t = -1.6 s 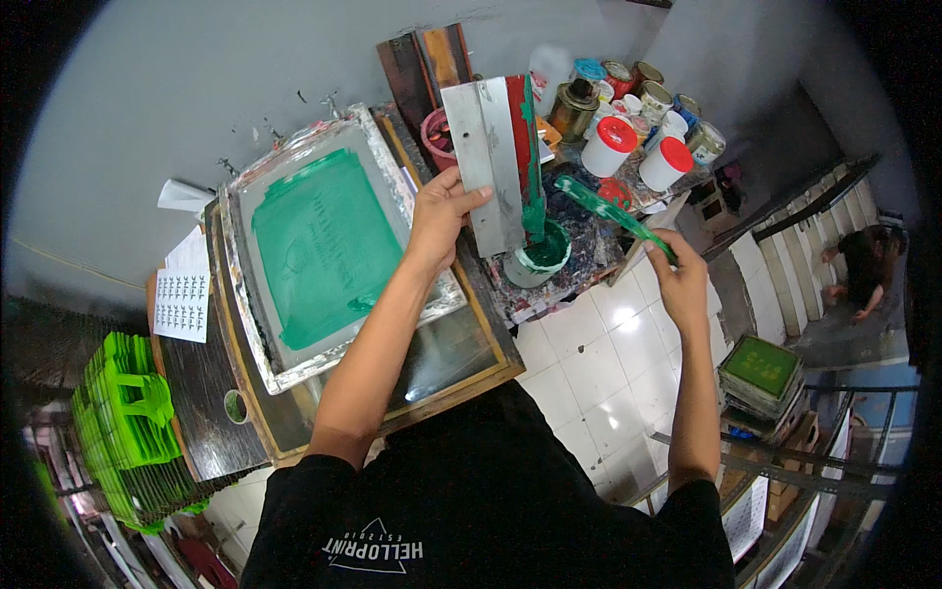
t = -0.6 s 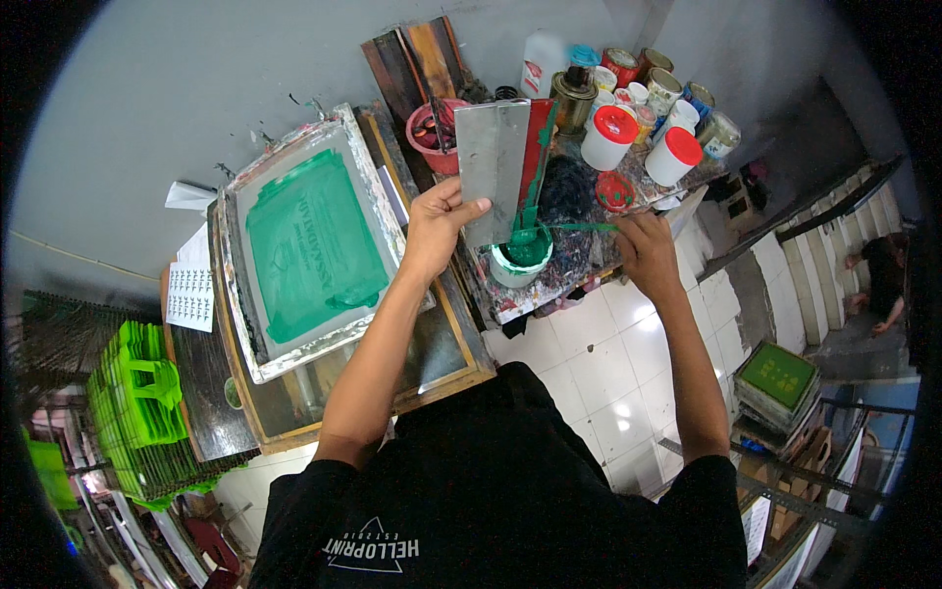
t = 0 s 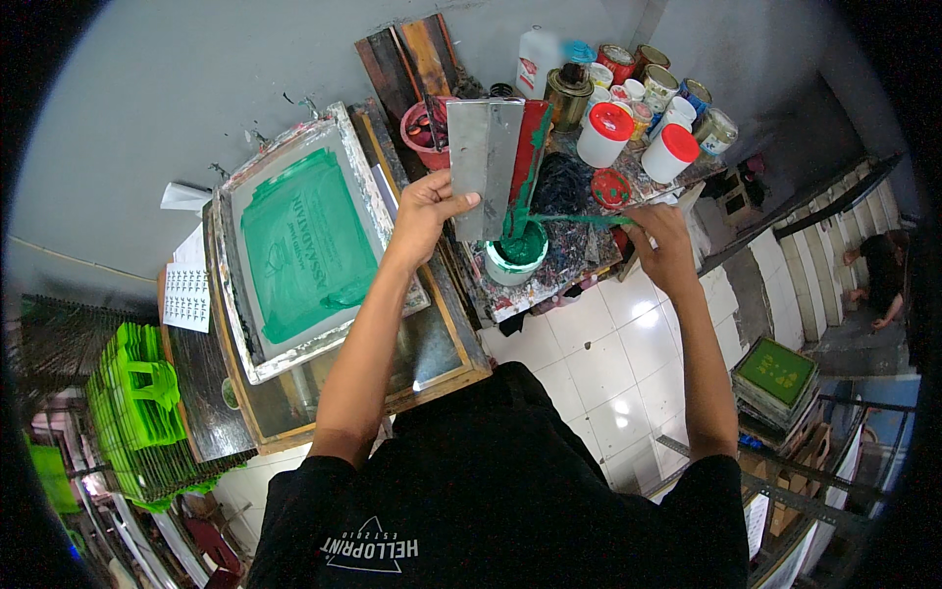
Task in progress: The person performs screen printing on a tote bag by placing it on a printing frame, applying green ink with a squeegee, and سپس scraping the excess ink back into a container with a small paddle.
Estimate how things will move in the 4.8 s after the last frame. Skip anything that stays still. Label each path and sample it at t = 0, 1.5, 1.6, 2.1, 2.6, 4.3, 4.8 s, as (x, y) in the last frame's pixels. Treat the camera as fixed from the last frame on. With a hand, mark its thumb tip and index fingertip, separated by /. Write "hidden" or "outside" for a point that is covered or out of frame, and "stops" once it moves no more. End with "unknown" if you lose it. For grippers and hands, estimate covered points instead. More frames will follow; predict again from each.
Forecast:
metal squeegee with red blade: (496, 168) (495, 165) (498, 166) (476, 157) (429, 168) (227, 293) (217, 315)
green ink-covered spatula: (580, 219) (578, 211) (581, 212) (564, 237) (564, 241) (344, 277) (311, 276)
left hand: (478, 198)/(480, 173) (474, 190)/(481, 161) (476, 190)/(484, 159) (464, 181)/(470, 153) (428, 199)/(426, 173) (212, 301)/(231, 278) (198, 322)/(216, 297)
right hand: (632, 231)/(631, 216) (640, 221)/(636, 202) (639, 216)/(636, 199) (617, 239)/(614, 224) (619, 253)/(616, 238) (374, 294)/(365, 278) (347, 284)/(349, 290)

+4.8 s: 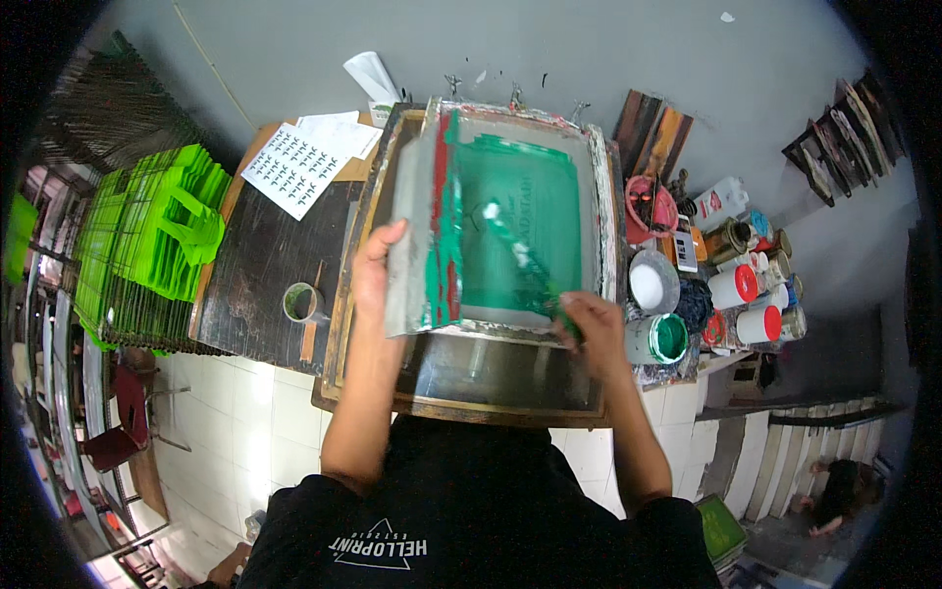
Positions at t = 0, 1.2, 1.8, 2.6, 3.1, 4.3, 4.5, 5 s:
metal squeegee with red blade: (424, 236) (324, 318) (330, 314) (340, 281) (356, 246) (359, 316) (385, 332) (417, 333)
green ink-covered spatula: (528, 265) (494, 247) (490, 255) (482, 186) (588, 181) (503, 267) (524, 270) (567, 289)
left hand: (395, 225)/(433, 215) (292, 325)/(316, 315) (296, 321)/(324, 301) (309, 296)/(330, 264) (322, 252)/(348, 234) (330, 334)/(337, 293) (357, 349)/(352, 307) (385, 348)/(393, 317)
right hand: (570, 298)/(558, 302) (539, 253)/(540, 247) (545, 254)/(543, 253) (526, 195)/(529, 191) (597, 207)/(601, 216) (550, 241)/(539, 236) (569, 240)/(558, 235) (612, 253)/(600, 248)

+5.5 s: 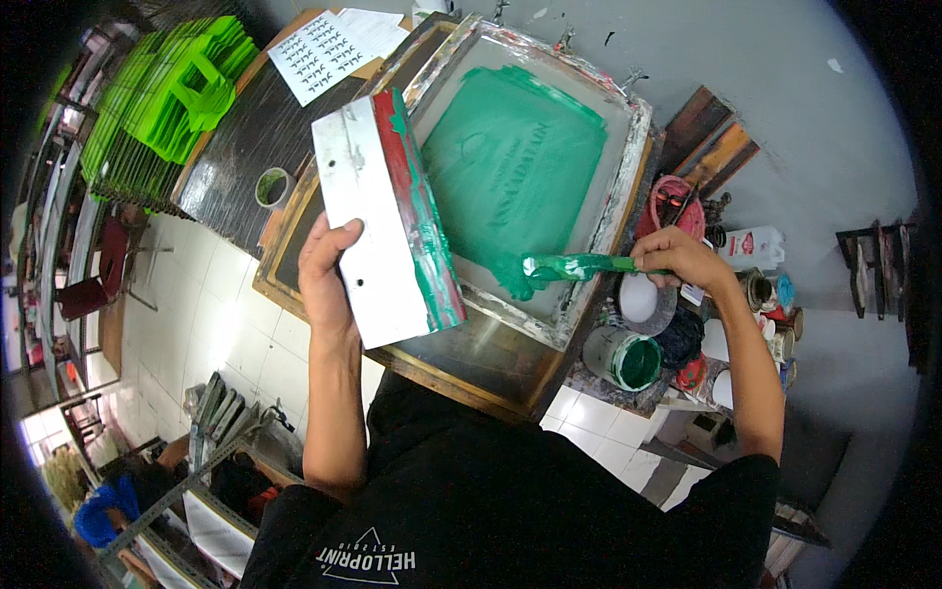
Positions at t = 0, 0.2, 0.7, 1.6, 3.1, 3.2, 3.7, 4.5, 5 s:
metal squeegee with red blade: (387, 218) (433, 217) (513, 212) (437, 181) (356, 253) (359, 254) (383, 237) (477, 192) (545, 172)
green ink-covered spatula: (581, 267) (594, 271) (613, 284) (596, 280) (562, 269) (565, 271) (580, 222) (580, 316) (584, 346)
left hand: (359, 229)/(369, 198) (409, 222)/(416, 192) (483, 209)/(496, 185) (395, 179)/(420, 149) (321, 277)/(332, 233) (321, 277)/(332, 234) (348, 250)/(360, 210) (441, 187)/(465, 156) (529, 213)/(531, 175)
right hand: (641, 266)/(638, 273) (649, 279)/(646, 287) (643, 320)/(642, 299) (659, 307)/(656, 287) (582, 224)/(594, 210) (584, 222)/(596, 210) (630, 189)/(636, 193) (613, 354)/(624, 337) (588, 415)/(582, 408)

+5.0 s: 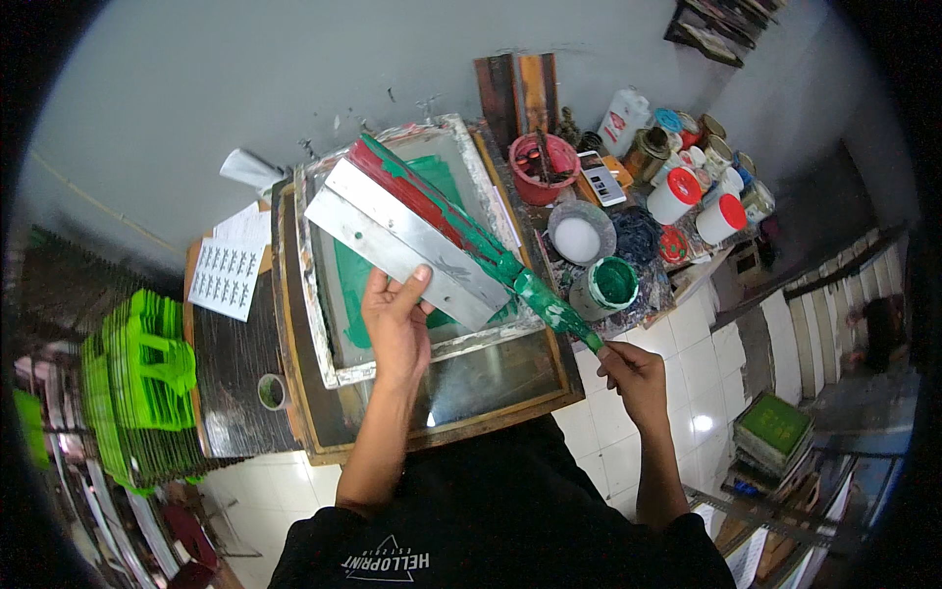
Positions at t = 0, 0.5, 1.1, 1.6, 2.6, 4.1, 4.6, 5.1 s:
metal squeegee with red blade: (412, 236) (506, 227) (520, 228) (546, 244) (537, 216) (555, 287) (572, 304) (584, 312)
green ink-covered spatula: (556, 311) (589, 293) (590, 247) (620, 222) (625, 270) (651, 292) (679, 283) (654, 277)
left hand: (424, 268)/(408, 245) (526, 276)/(511, 259) (553, 273)/(538, 260) (567, 282)/(553, 268) (555, 264)/(543, 239) (562, 288)/(557, 275) (571, 299)/(569, 280) (583, 302)/(584, 283)
right hand: (604, 351)/(598, 351) (623, 334)/(616, 335) (636, 299)/(622, 302) (670, 284)/(652, 283) (666, 312)/(653, 318) (689, 310)/(684, 296) (721, 294)/(715, 283) (689, 310)/(680, 308)

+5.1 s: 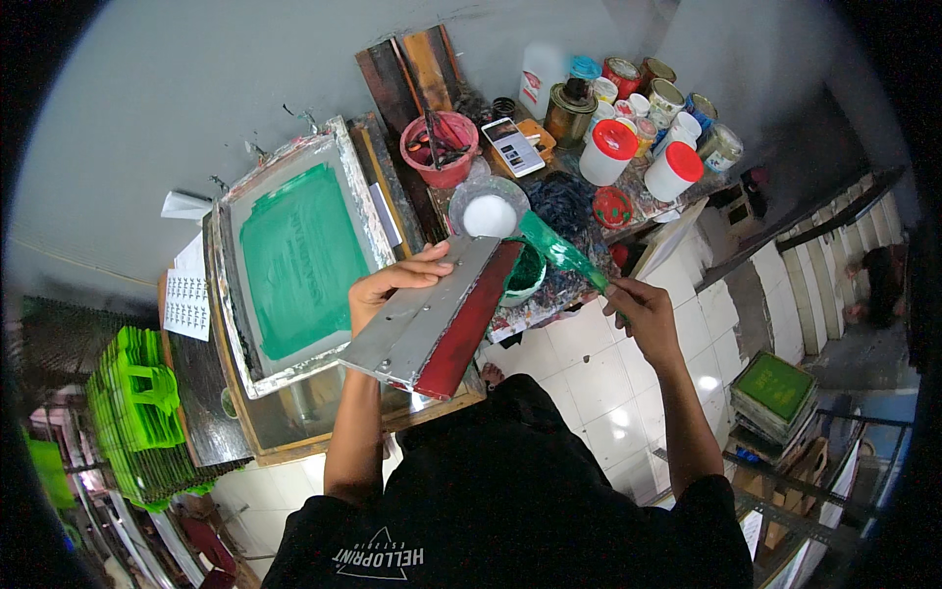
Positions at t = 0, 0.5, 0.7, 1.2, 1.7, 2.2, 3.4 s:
metal squeegee with red blade: (439, 315) (429, 294) (430, 276) (409, 227) (402, 207) (376, 202) (377, 217)
green ink-covered spatula: (565, 253) (534, 282) (541, 288) (519, 247) (513, 229) (531, 268) (529, 300)
left hand: (437, 304)/(435, 282) (432, 283)/(430, 262) (431, 268)/(425, 250) (431, 252)/(414, 238) (414, 239)/(399, 229) (380, 232)/(368, 218) (378, 246)/(368, 231)
right hand: (612, 289)/(605, 285) (593, 311)/(584, 317) (596, 311)/(582, 312) (536, 292)/(525, 296) (554, 295)/(544, 300) (580, 312)/(574, 316) (582, 332)/(577, 340)

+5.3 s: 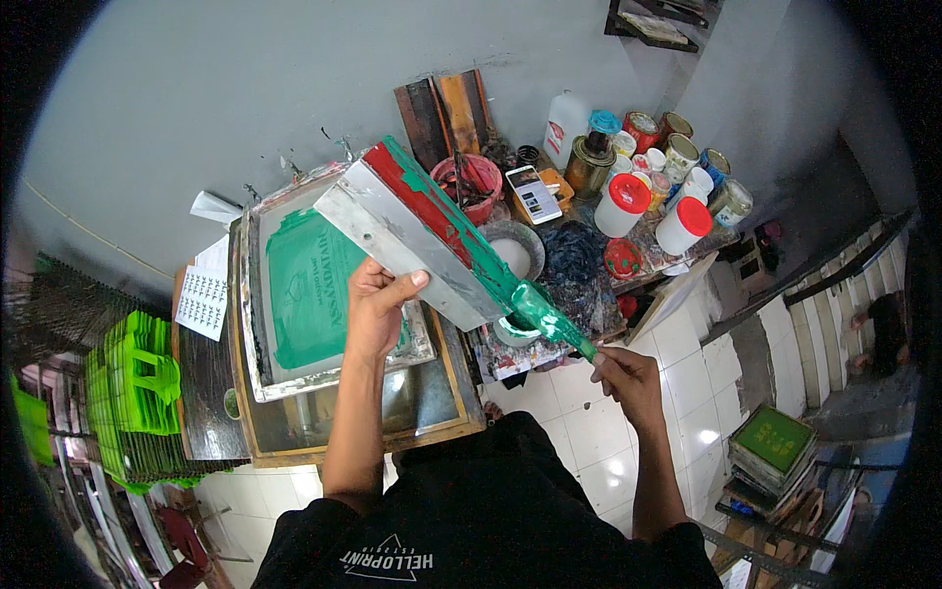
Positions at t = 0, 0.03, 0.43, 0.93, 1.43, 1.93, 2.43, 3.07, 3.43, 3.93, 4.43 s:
metal squeegee with red blade: (417, 231) (418, 233) (440, 256) (273, 296) (183, 346) (291, 207) (320, 181) (313, 190) stops
green ink-covered spatula: (552, 320) (552, 321) (557, 318) (569, 319) (533, 302) (564, 292) stops
left hand: (422, 275)/(413, 250) (424, 277)/(415, 251) (438, 301)/(429, 280) (265, 327)/(250, 301) (184, 372)/(173, 356) (268, 221)/(271, 202) (290, 183)/(295, 170) (267, 305)/(245, 275) (303, 403)/(250, 369) (302, 399)/(245, 377) (305, 400)/(248, 377)
right hand: (599, 359)/(593, 353) (597, 359)/(591, 354) (594, 353)/(583, 355) (614, 335)/(611, 325) (555, 284)/(556, 283) (644, 298)/(649, 303) (614, 381)/(615, 381) (608, 325)/(610, 323) (464, 285)/(457, 255) (367, 289)/(366, 283) (362, 306)/(361, 302)

